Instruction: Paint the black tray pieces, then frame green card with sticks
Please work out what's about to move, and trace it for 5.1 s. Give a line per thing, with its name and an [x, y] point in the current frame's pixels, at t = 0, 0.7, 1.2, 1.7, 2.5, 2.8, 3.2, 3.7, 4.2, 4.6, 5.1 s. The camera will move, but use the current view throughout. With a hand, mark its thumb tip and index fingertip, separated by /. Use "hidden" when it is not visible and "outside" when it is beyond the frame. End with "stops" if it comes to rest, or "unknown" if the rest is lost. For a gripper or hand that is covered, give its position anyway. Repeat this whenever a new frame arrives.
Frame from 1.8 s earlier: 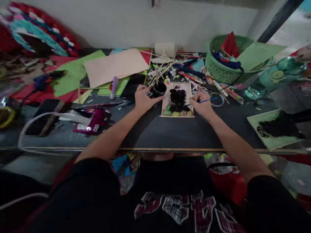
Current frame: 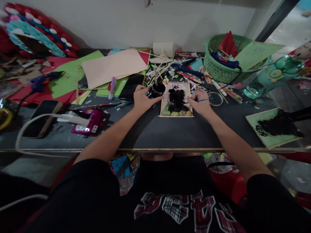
small cup of black paint: [158, 89] [159, 90] [160, 94] [162, 93] [152, 84] [153, 85] [149, 83] [149, 83] [154, 85] [155, 85] [151, 83]
blue paintbrush: [198, 101] [198, 100] [198, 88] [178, 92] [187, 85] [189, 85] [177, 82] [181, 84] [180, 84] [176, 84] [169, 89]
left hand: [163, 98]/[153, 91] [163, 98]/[154, 89] [167, 101]/[160, 87] [166, 100]/[159, 85] [159, 91]/[152, 91] [159, 90]/[152, 91] [156, 88]/[151, 90] [155, 87]/[152, 91] [160, 91]/[154, 90] [160, 91]/[154, 90] [157, 88]/[153, 90]
right hand: [189, 98]/[197, 102] [186, 96]/[197, 101] [182, 88]/[191, 88] [164, 93]/[166, 96] [182, 78]/[188, 82] [180, 83]/[183, 91] [167, 85]/[173, 89] [171, 88]/[175, 92] [171, 87]/[176, 93] [166, 90]/[170, 93] [162, 94]/[165, 94]

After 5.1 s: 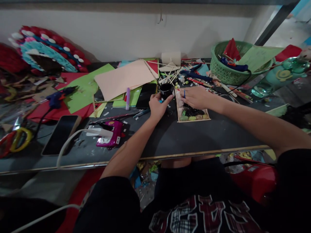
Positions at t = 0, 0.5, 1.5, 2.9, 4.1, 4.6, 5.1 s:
small cup of black paint: [166, 91] [169, 92] [170, 93] [168, 93] [169, 93] stops
blue paintbrush: [185, 95] [198, 88] [199, 96] [206, 94] [199, 86] [194, 84] [201, 85]
left hand: [173, 95]/[167, 97] [175, 98]/[166, 95] [175, 100]/[166, 93] [173, 100]/[165, 95] [174, 100]/[165, 92] stops
right hand: [179, 100]/[180, 100] [189, 94]/[189, 96] [190, 100]/[191, 102] [197, 96]/[195, 100] [192, 89]/[190, 93] [187, 84]/[187, 89] [193, 85]/[192, 91]

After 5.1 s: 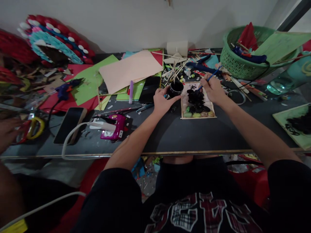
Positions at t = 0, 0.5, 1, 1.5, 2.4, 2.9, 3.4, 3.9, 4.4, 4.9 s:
blue paintbrush: [208, 80] [211, 82] [209, 75] [207, 80] [216, 85] [212, 85] [213, 85] [214, 80] [210, 82] [197, 70]
right hand: [200, 80]/[198, 86] [201, 84]/[201, 89] [197, 74]/[195, 81] [199, 80]/[193, 82] [210, 82]/[206, 88] [206, 83]/[202, 88] [207, 83]/[202, 87] [208, 76]/[202, 80] [205, 78]/[204, 81] [190, 71]/[192, 73]

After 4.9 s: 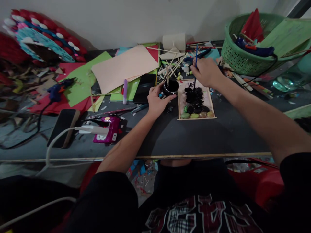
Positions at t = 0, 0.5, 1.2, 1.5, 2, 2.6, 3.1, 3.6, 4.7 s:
small cup of black paint: [170, 88] [171, 88] [167, 86] [167, 86] [164, 85] [165, 85] [166, 85] [165, 87] [177, 97]
blue paintbrush: [196, 67] [203, 56] [219, 74] [224, 68] [243, 65] [242, 71] [245, 73] [235, 78] [210, 108]
left hand: [174, 96]/[165, 84] [174, 96]/[165, 83] [173, 93]/[166, 88] [172, 92]/[167, 90] [169, 89]/[165, 89] [169, 90]/[165, 89] [169, 90]/[164, 89] [172, 94]/[163, 89] [176, 102]/[171, 87]
right hand: [188, 67]/[190, 70] [198, 56]/[200, 62] [215, 61]/[225, 69] [228, 54]/[235, 62] [243, 57]/[245, 60] [248, 63]/[231, 72] [236, 70]/[234, 75] [230, 75]/[229, 77] [203, 107]/[194, 110]

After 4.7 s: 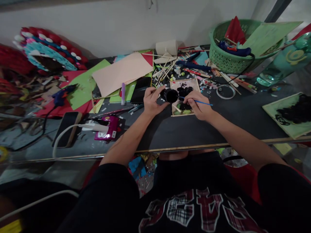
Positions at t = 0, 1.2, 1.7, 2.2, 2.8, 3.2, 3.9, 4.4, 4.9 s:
small cup of black paint: [170, 96] [165, 92] stops
blue paintbrush: [197, 102] [203, 87] [200, 92] [200, 93] [201, 92] [199, 94] [196, 97] [198, 95] [200, 88]
left hand: [169, 100]/[164, 87] [171, 98]/[161, 89] [171, 100]/[162, 91] [171, 99]/[160, 93] stops
right hand: [190, 101]/[184, 105] [197, 85]/[194, 94] [194, 93]/[190, 99] [194, 94]/[193, 101] [195, 93]/[192, 100] [192, 96]/[190, 103] [189, 99]/[187, 104] [192, 97]/[192, 103] [198, 84]/[193, 93]

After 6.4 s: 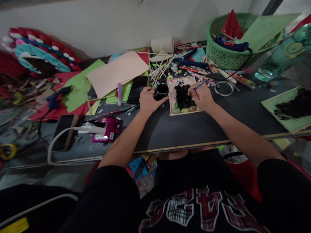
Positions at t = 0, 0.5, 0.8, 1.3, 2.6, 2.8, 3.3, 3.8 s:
blue paintbrush: [197, 87] [200, 87] [197, 92] [192, 99] [193, 94] [195, 92] [196, 91] [206, 83]
right hand: [191, 90]/[189, 96] [192, 89]/[190, 95] [190, 94]/[186, 100] [187, 103]/[186, 108] [187, 97]/[187, 105] [189, 94]/[188, 102] [189, 94]/[189, 102] [202, 81]/[197, 92]

